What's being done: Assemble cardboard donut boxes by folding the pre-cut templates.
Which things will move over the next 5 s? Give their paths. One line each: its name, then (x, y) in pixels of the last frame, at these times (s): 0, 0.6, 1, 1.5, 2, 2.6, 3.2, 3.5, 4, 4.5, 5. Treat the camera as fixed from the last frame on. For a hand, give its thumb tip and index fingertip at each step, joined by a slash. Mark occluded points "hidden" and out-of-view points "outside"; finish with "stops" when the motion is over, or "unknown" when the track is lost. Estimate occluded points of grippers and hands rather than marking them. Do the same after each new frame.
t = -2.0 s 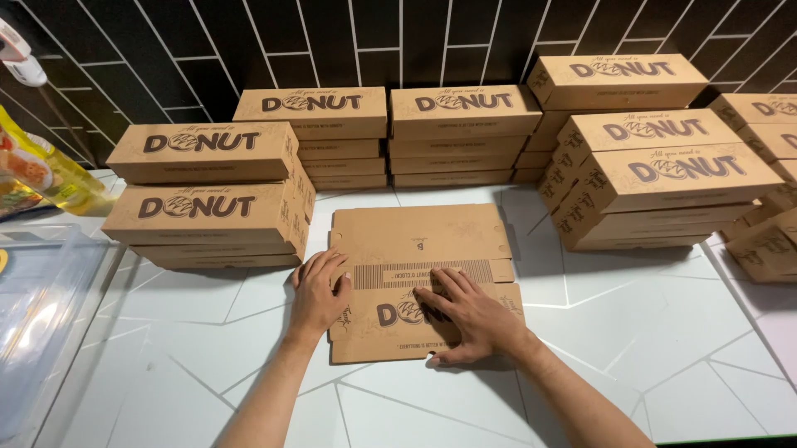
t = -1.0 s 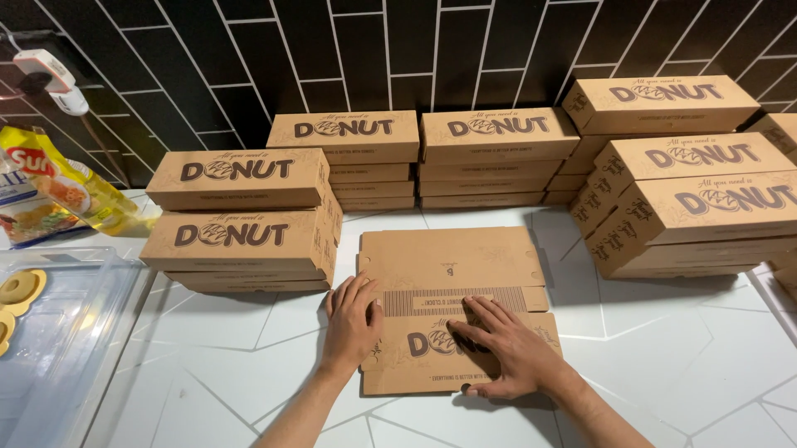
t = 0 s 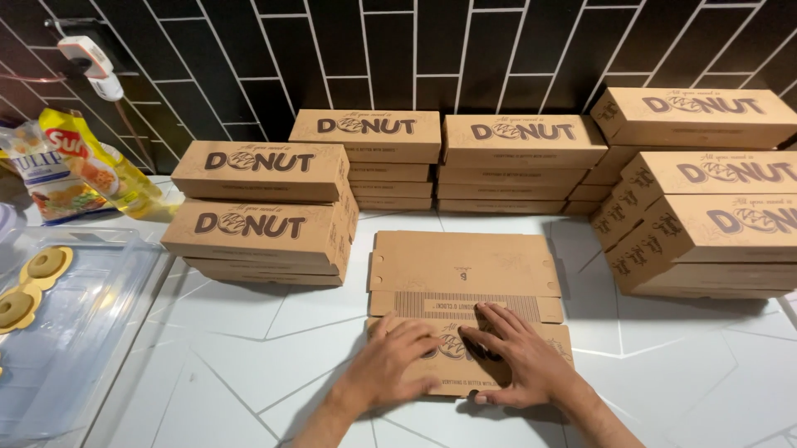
flat brown cardboard donut box template: (467, 310) (467, 305) (471, 306) (476, 287) (491, 308) (472, 330) (477, 321) (475, 328) (472, 322) (476, 326) (477, 329)
left hand: (444, 382)/(444, 341) (419, 374)/(422, 356) (394, 379)/(419, 346) (399, 315)/(417, 302) (409, 249)/(369, 209) (464, 328)/(452, 289) (451, 277)/(460, 239) (459, 286)/(461, 265) (444, 281)/(438, 253) (466, 298)/(472, 269) (456, 289)/(458, 263)
right hand: (473, 401)/(461, 328) (505, 402)/(499, 348) (580, 388)/(553, 353) (598, 319)/(580, 306) (630, 265)/(631, 287) (466, 335)/(473, 290) (462, 329)/(472, 291) (465, 316)/(473, 289) (467, 280)/(475, 255) (469, 289)/(480, 257) (471, 293)/(473, 264)

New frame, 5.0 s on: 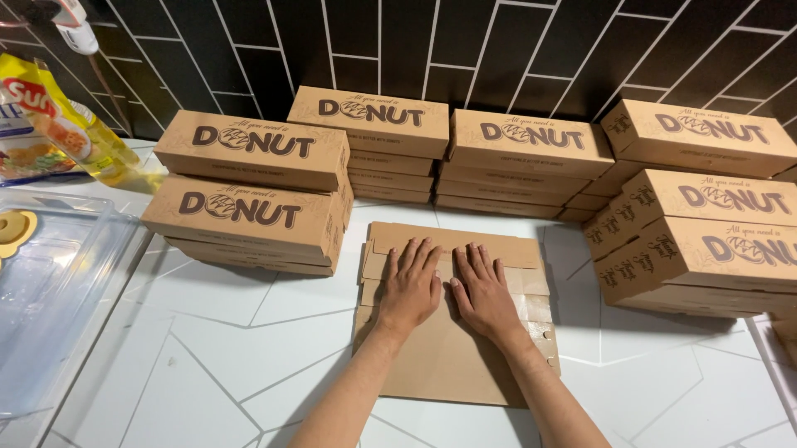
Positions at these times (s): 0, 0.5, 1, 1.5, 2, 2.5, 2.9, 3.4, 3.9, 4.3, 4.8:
left hand: (436, 276)/(440, 249) (420, 267)/(402, 241) (440, 282)/(446, 255) (422, 268)/(405, 241) (424, 269)/(411, 241) (443, 276)/(435, 248) (438, 274)/(435, 246) (437, 275)/(434, 247) (452, 290)/(456, 259) (426, 266)/(411, 240) (438, 282)/(442, 252)
right hand: (451, 281)/(455, 251) (470, 267)/(497, 248) (449, 286)/(450, 255) (470, 271)/(496, 249) (478, 267)/(491, 246) (477, 272)/(470, 250) (476, 282)/(475, 248) (473, 274)/(485, 247) (459, 283)/(456, 252) (476, 267)/(499, 246) (457, 285)/(452, 255)

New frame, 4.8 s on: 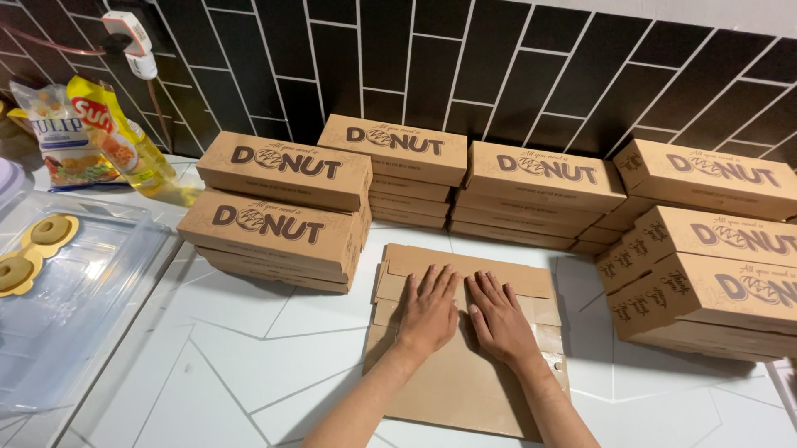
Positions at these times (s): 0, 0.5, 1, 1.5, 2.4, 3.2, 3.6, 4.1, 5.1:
left hand: (454, 305)/(458, 276) (464, 308)/(463, 276) (452, 295)/(439, 265) (430, 282)/(414, 256) (451, 295)/(449, 270) (428, 285)/(416, 260) (451, 296)/(447, 271) (465, 301)/(464, 275) (448, 293)/(439, 265)
right hand: (471, 309)/(467, 279) (466, 309)/(467, 277) (471, 302)/(483, 271) (479, 293)/(499, 269) (482, 297)/(483, 272) (511, 298)/(530, 277) (482, 301)/(488, 276) (467, 307)/(474, 276) (470, 302)/(487, 274)

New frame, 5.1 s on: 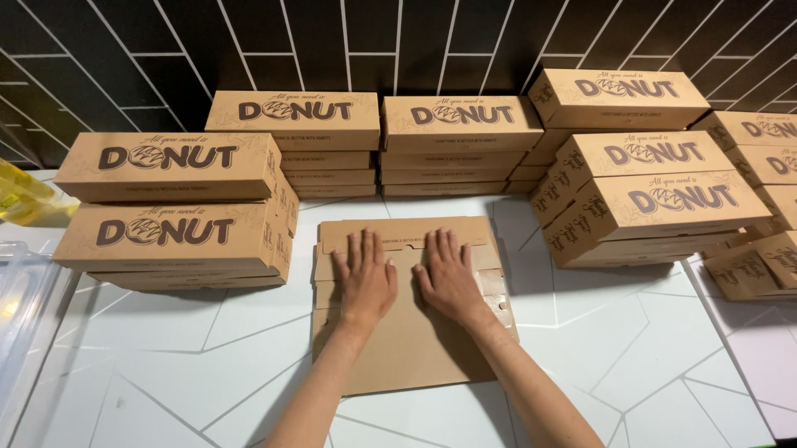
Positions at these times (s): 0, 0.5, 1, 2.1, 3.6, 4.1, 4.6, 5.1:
flat brown cardboard donut box template: (413, 306) (412, 309) (408, 300) (415, 301) (412, 294) (406, 285) (411, 284) (412, 290)
left hand: (390, 262)/(378, 235) (398, 280)/(399, 252) (420, 318)/(417, 291) (397, 283)/(391, 254) (410, 279)/(405, 244) (364, 269)/(342, 244) (360, 268)/(349, 245) (405, 278)/(386, 246)
right hand: (414, 265)/(428, 234) (431, 263)/(439, 234) (458, 239)/(461, 233) (426, 291)/(428, 260) (416, 279)/(416, 245) (448, 251)/(474, 216) (455, 253)/(471, 232) (415, 277)/(427, 240)

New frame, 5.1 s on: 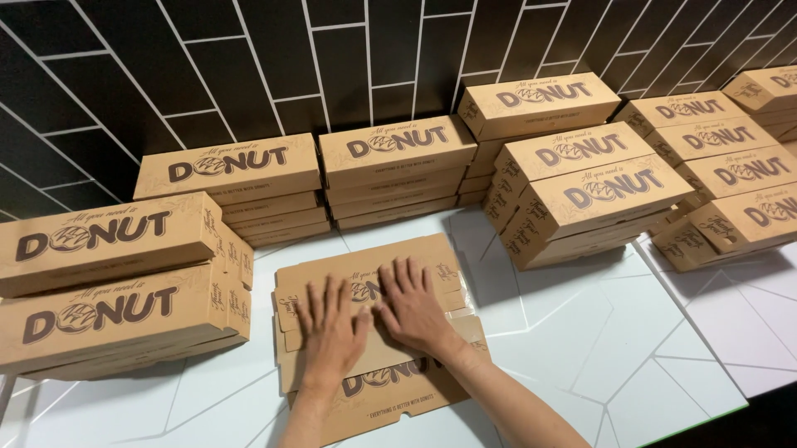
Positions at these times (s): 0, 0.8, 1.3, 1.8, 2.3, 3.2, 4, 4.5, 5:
left hand: (366, 305)/(344, 276) (370, 310)/(358, 281) (381, 319)/(371, 284) (371, 311)/(369, 284) (364, 314)/(360, 282) (325, 306)/(311, 279) (365, 304)/(351, 275) (374, 299)/(368, 272) (360, 304)/(345, 274)
right hand: (376, 302)/(382, 263) (375, 313)/(375, 271) (377, 310)/(371, 273) (374, 311)/(370, 276) (372, 310)/(381, 266) (402, 286)/(422, 254) (368, 307)/(377, 269) (380, 292)/(386, 257) (381, 304)/(378, 268)

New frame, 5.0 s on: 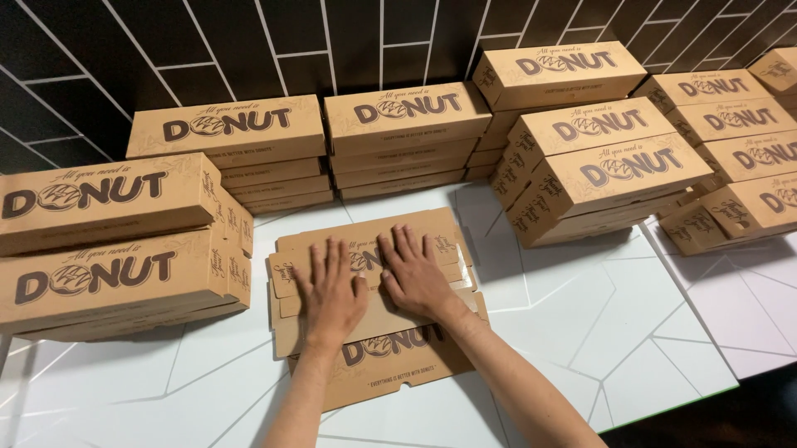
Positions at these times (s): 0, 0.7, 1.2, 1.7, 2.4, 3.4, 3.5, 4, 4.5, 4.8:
flat brown cardboard donut box template: (372, 281) (373, 282) (376, 282) (376, 280) (375, 281) (372, 277) (373, 276) (372, 275) (368, 258) (369, 257)
left hand: (359, 274)/(345, 243) (370, 278)/(362, 248) (379, 280)/(375, 251) (361, 277)/(347, 247) (375, 281)/(368, 250) (369, 314)/(374, 288) (362, 327)/(381, 308) (361, 323)/(379, 308) (388, 327)/(379, 303) (387, 322)/(378, 302)
right hand: (381, 275)/(379, 238) (374, 279)/(371, 243) (377, 278)/(375, 242) (381, 268)/(390, 232) (377, 279)/(377, 241) (403, 308)/(407, 230) (405, 298)/(407, 224) (406, 257)/(414, 213) (422, 245)/(412, 214) (407, 322)/(404, 287)

